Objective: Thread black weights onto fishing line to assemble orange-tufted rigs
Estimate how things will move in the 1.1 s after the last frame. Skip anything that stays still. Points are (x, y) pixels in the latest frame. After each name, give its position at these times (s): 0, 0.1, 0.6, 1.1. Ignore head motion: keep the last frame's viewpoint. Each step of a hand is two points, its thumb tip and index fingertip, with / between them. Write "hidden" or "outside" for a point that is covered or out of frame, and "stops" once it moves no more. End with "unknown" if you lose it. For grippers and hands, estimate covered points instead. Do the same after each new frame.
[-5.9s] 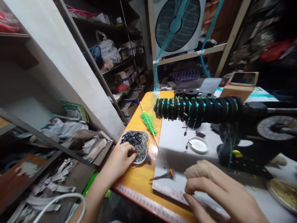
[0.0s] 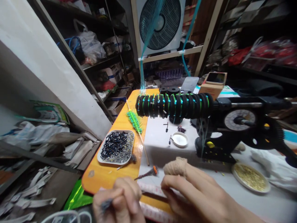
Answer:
orange-tufted rig bundle: (153, 171) (153, 171) (153, 170) (157, 180)
gray-tufted rig bundle: hidden (92, 199) (120, 189) (141, 181)
right hand: (172, 184)/(165, 191) (176, 179)/(168, 185) (169, 176)/(165, 181) (169, 175)/(162, 178)

